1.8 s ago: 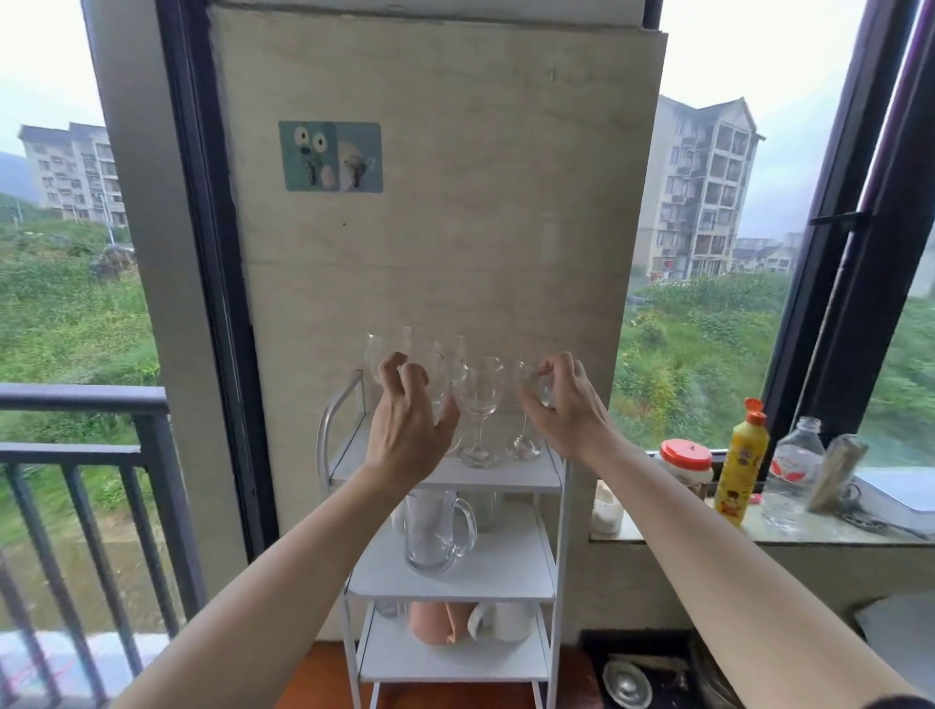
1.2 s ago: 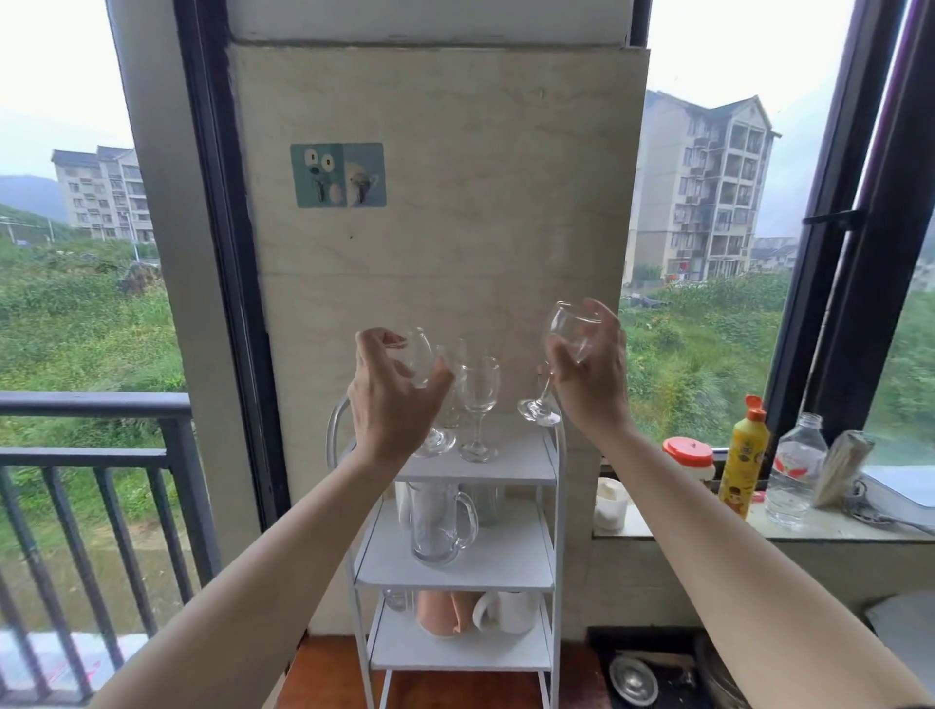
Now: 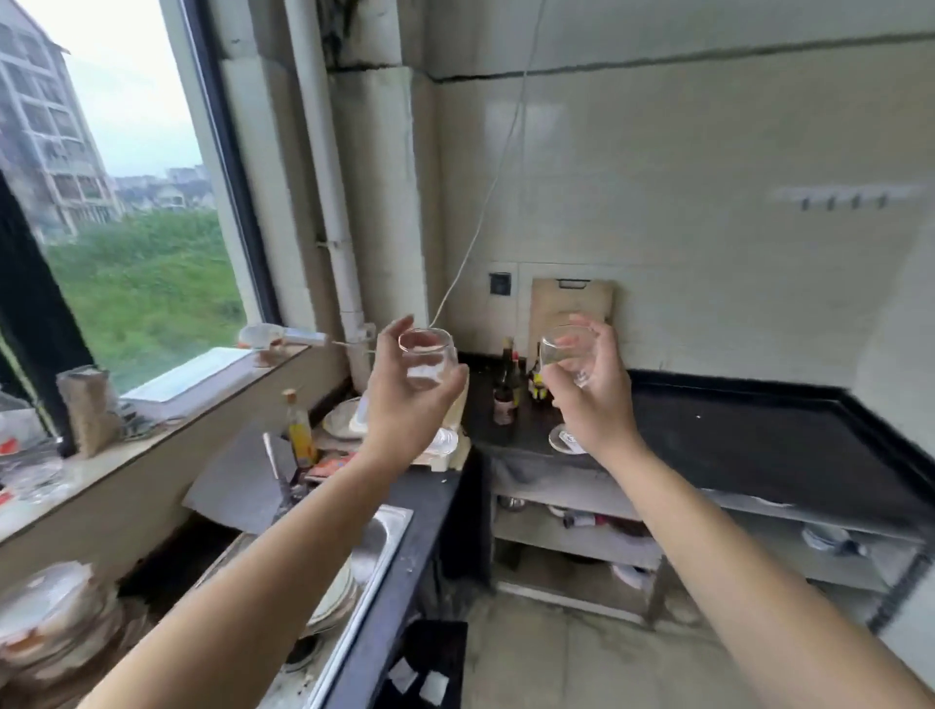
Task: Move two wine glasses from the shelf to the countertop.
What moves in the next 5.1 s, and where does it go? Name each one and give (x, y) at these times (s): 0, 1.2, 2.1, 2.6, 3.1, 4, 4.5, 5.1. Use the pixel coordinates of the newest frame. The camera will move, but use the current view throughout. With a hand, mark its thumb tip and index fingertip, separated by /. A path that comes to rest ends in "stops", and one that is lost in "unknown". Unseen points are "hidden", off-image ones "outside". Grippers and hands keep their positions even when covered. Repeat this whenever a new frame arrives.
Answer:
small clear wine glass: (431, 380) (763, 308) (806, 340) (813, 366) (817, 370) (831, 327) hidden hidden
small clear wine glass: (565, 380) (846, 325) (863, 349) (842, 380) (839, 381) (850, 326) hidden hidden
left hand: (463, 366)/(423, 321) (780, 322)/(775, 304) (809, 356)/(794, 342) (815, 381)/(807, 367) (818, 385)/(813, 372) (778, 273)/(770, 267) (656, 287)/(631, 279) (551, 507)/(501, 506)
right hand: (546, 365)/(566, 321) (839, 327)/(844, 311) (846, 354)/(857, 343) (831, 383)/(844, 377) (829, 386)/(842, 378) (822, 281)/(828, 273) (670, 284)/(662, 274) (502, 416)/(464, 387)

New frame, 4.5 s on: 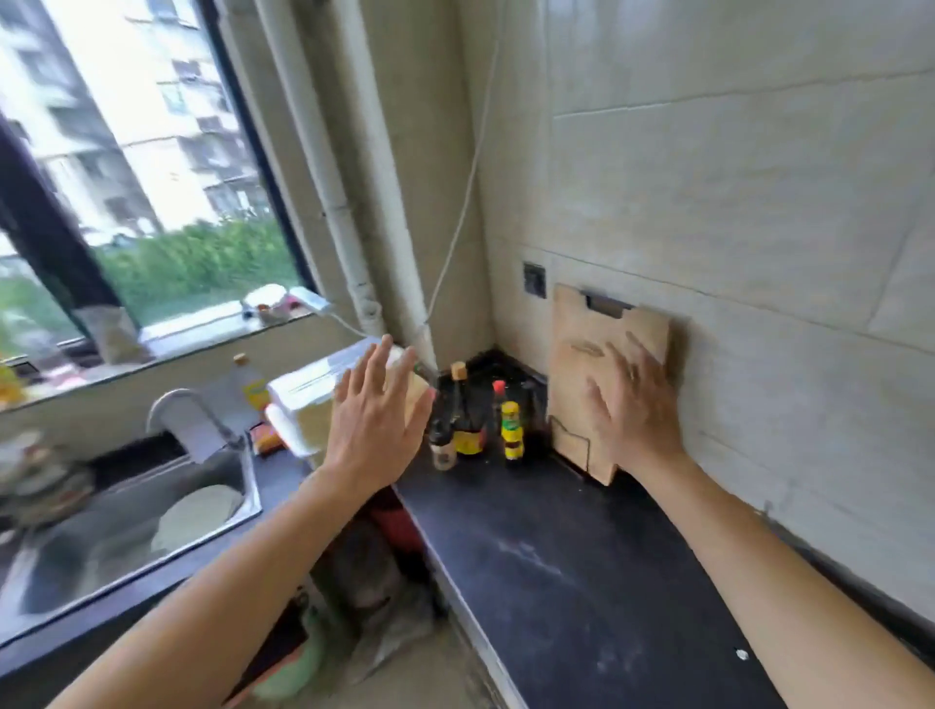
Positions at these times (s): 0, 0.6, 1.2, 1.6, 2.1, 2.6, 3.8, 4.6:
left hand: (427, 393)/(409, 357) outside outside outside outside outside outside outside
right hand: (589, 383)/(605, 351) outside outside outside outside outside outside outside

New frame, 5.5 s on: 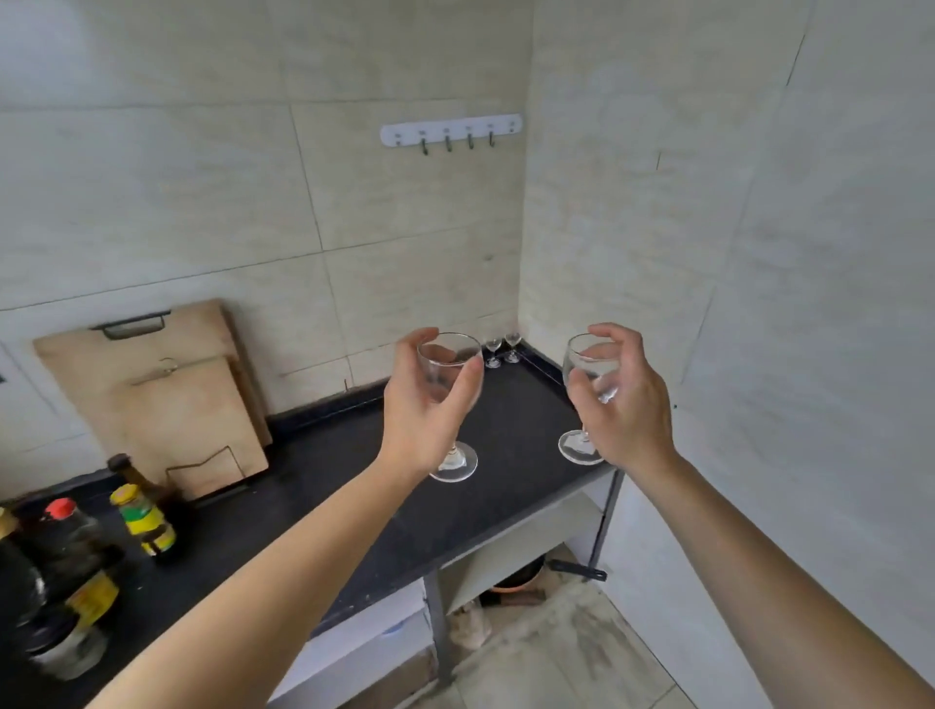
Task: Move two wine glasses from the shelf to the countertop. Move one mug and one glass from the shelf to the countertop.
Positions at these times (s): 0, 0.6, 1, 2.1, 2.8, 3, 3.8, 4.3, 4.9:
large clear wine glass: (451, 395) (511, 280) (488, 279) (451, 343) (457, 337) (463, 320) hidden hidden hidden
small clear wine glass: (589, 389) (586, 272) (553, 269) (473, 340) (476, 330) (479, 318) hidden hidden hidden
left hand: (476, 358)/(439, 332) (522, 270)/(493, 250) (500, 278)/(480, 263) (458, 347)/(435, 338) (461, 342)/(437, 332) (442, 301)/(430, 297) (267, 339)/(198, 328) unknown
right hand: (575, 371)/(590, 330) (575, 268)/(586, 243) (540, 271)/(553, 257) (472, 347)/(471, 333) (484, 335)/(477, 320) (478, 294)/(475, 289) (291, 302)/(267, 260) outside unknown

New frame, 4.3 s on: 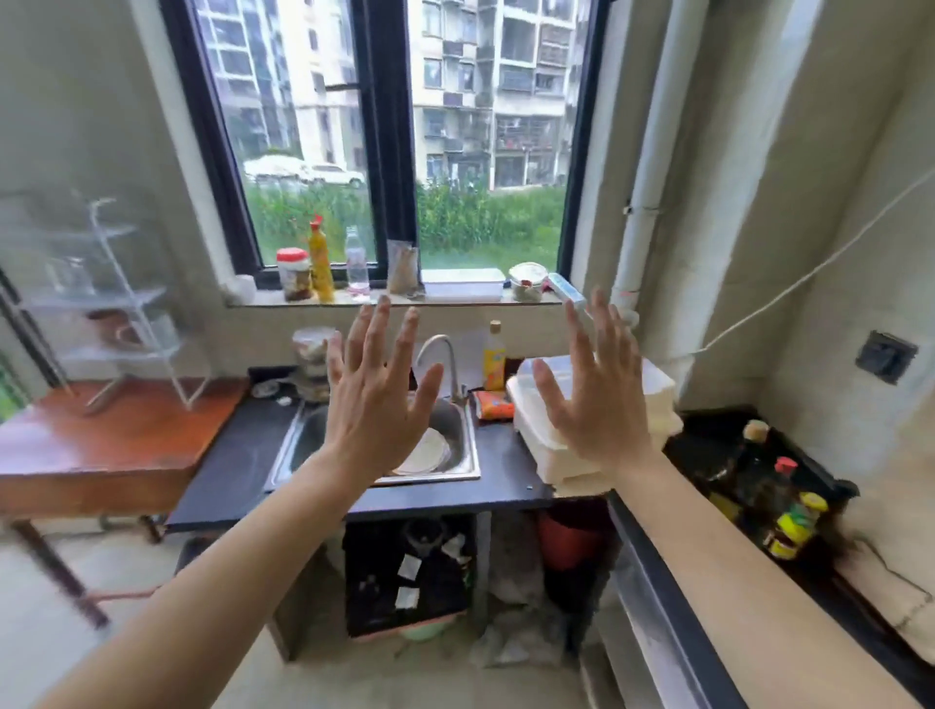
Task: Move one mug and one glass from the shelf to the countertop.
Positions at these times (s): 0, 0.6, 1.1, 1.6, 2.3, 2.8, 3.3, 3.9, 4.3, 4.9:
white ceramic mug: hidden hidden hidden hidden (45, 258) (68, 269) (42, 267) outside (107, 308) (286, 403)
clear glass with handle: (70, 276) (70, 276) (70, 276) (70, 276) (70, 276) (78, 279) (78, 276) (85, 295) (147, 327) (288, 459)
left hand: (436, 369)/(412, 318) (149, 321)/(113, 288) outside outside (32, 282)/(21, 270) (67, 263)/(73, 274) (44, 273)/(47, 284) outside/(14, 301) (103, 317)/(95, 334) (276, 400)/(253, 427)
right hand: (539, 361)/(570, 300) (246, 311)/(260, 269) (75, 294)/(82, 254) (48, 282)/(60, 248) (63, 276)/(80, 255) (81, 268)/(84, 278) (80, 269)/(72, 277) (71, 295)/(77, 317) (140, 334)/(121, 350) (275, 477)/(243, 511)

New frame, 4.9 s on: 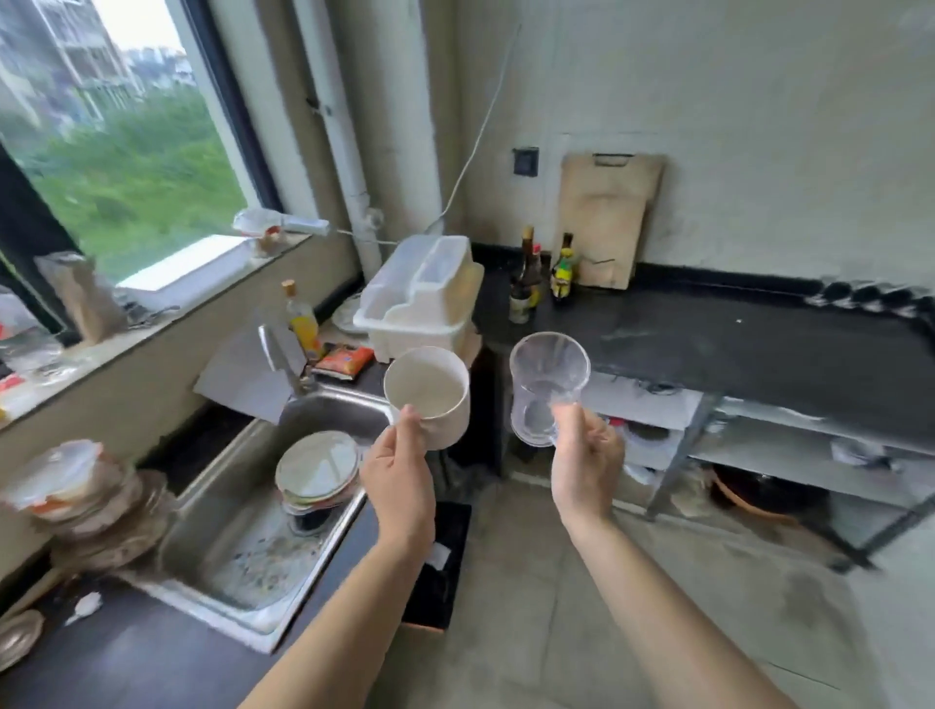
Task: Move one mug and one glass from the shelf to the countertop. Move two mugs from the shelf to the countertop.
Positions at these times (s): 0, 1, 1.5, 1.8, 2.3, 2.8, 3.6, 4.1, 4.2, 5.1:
white ceramic mug: (428, 395) (801, 240) (918, 213) (907, 205) (895, 240) (898, 280) (904, 285) (915, 264) (915, 264) hidden
clear glass with handle: (545, 387) (886, 269) outside outside outside outside outside outside outside hidden
left hand: (408, 407)/(431, 445) (784, 247)/(762, 281) (891, 227)/(877, 242) (880, 221)/(879, 234) (874, 260)/(886, 269) (887, 299)/(899, 308) (895, 300)/(900, 315) (873, 201)/(857, 188) (852, 176)/(835, 160) (722, 205)/(690, 179)
right hand: (558, 404)/(579, 446) (909, 271)/(893, 308) outside outside outside outside/(928, 306) outside/(926, 306) outside outside (722, 190)/(712, 150)

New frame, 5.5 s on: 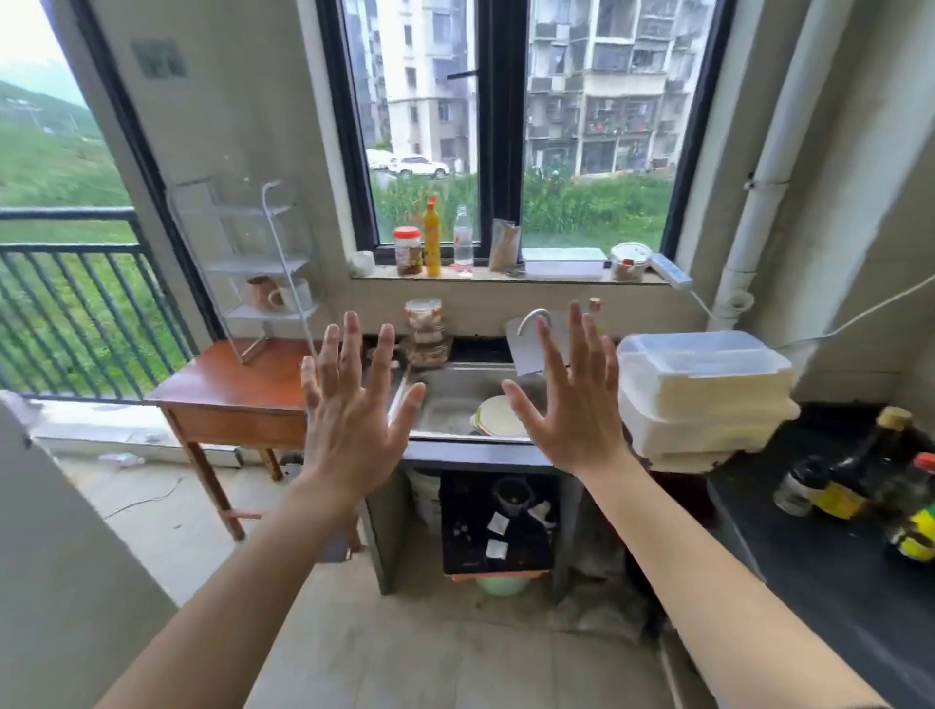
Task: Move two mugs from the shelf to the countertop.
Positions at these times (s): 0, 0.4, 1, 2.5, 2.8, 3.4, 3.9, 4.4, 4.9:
salmon pink mug: (262, 292) (262, 292) (262, 292) (262, 292) (259, 293) (256, 296) (231, 325) (277, 338) (372, 346)
cream white mug: (294, 295) (294, 295) (294, 295) (294, 295) (291, 296) (281, 295) (259, 313) (307, 337) (397, 371)
left hand: (416, 390)/(383, 328) (256, 355)/(228, 321) (224, 266)/(197, 241) (250, 304)/(261, 300) (251, 298)/(260, 292) (250, 300)/(254, 305) (220, 324)/(230, 333) (263, 336)/(276, 342) (354, 344)/(367, 355)
right hand: (510, 381)/(543, 316) (323, 357)/(339, 305) (282, 269)/(293, 236) (273, 311)/(281, 300) (271, 310)/(279, 296) (282, 306)/(275, 309) (259, 327)/(249, 332) (300, 350)/(288, 356) (380, 386)/(361, 399)

